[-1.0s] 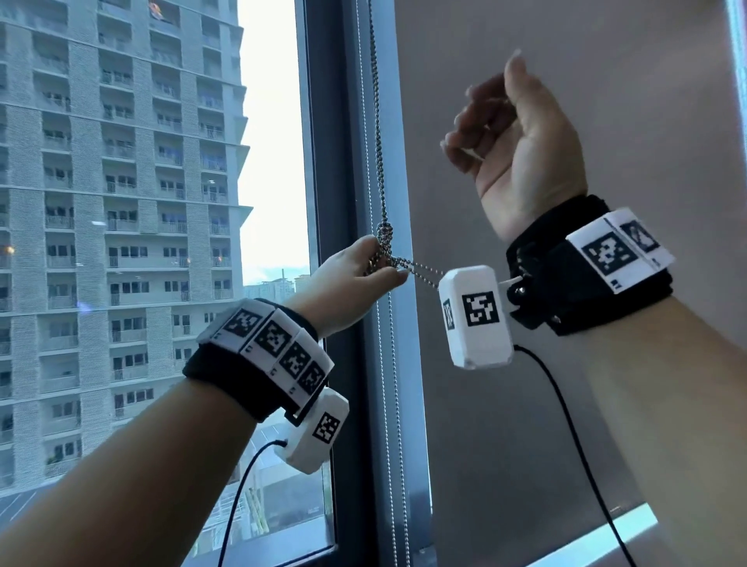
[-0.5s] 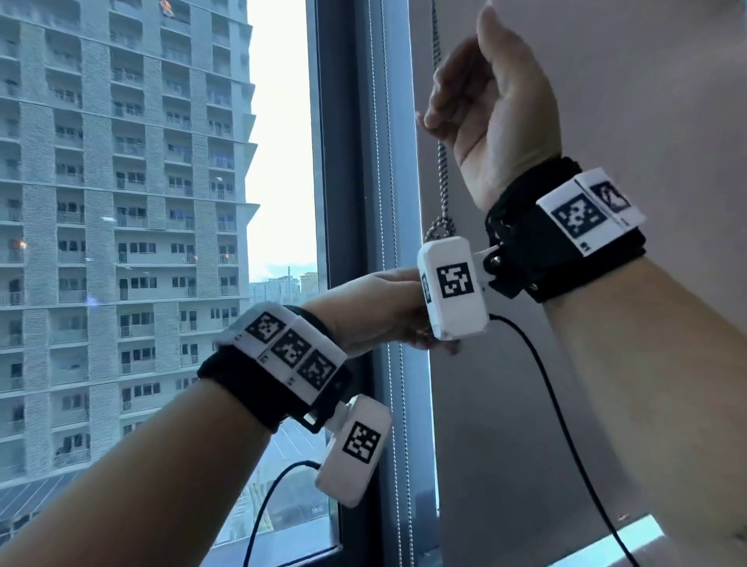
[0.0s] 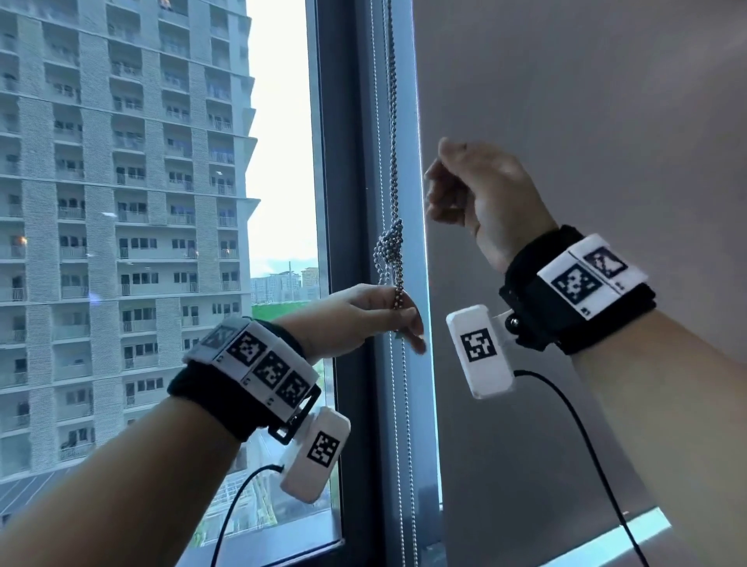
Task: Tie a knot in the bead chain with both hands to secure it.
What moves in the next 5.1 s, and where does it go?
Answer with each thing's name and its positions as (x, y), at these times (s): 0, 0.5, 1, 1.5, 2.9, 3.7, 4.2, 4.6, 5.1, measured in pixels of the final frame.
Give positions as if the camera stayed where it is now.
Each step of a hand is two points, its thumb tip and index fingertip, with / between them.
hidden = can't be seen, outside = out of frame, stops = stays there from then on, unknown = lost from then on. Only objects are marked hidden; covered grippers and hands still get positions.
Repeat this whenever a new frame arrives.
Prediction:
metal bead chain: (391, 246) (399, 245) (407, 235) (421, 244) (438, 260) (393, 223) (381, 212) (380, 225) (400, 235)
left hand: (413, 317)/(421, 334) (415, 302)/(426, 313) (379, 233)/(403, 208) (402, 299)/(412, 318) (403, 283)/(410, 286) (403, 230)/(411, 226) (371, 197)/(374, 188) (376, 227)/(390, 214) (393, 241)/(409, 229)
right hand: (439, 149)/(433, 178) (396, 224)/(388, 235) (413, 219)/(410, 233) (414, 212)/(414, 217) (419, 267)/(424, 242) (468, 303)/(449, 305) (401, 197)/(382, 210) (386, 200)/(379, 201) (392, 216)/(394, 225)

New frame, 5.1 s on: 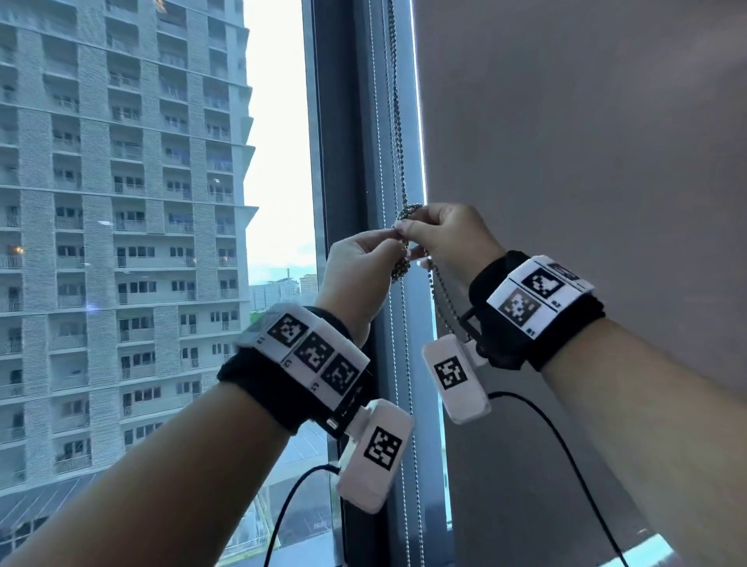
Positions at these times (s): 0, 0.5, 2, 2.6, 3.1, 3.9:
metal bead chain: (404, 240) (402, 239) (420, 249) (423, 261) (435, 275) (419, 269)
left hand: (397, 246)/(413, 233) (399, 240)/(408, 220) (404, 290)/(397, 315) (432, 335)/(419, 364) (445, 341)/(442, 371) (440, 337)/(434, 314)
right hand: (395, 220)/(397, 229) (400, 227)/(396, 239) (422, 238)/(429, 241) (416, 222)/(398, 247) (430, 240)/(428, 260) (408, 256)/(410, 233)

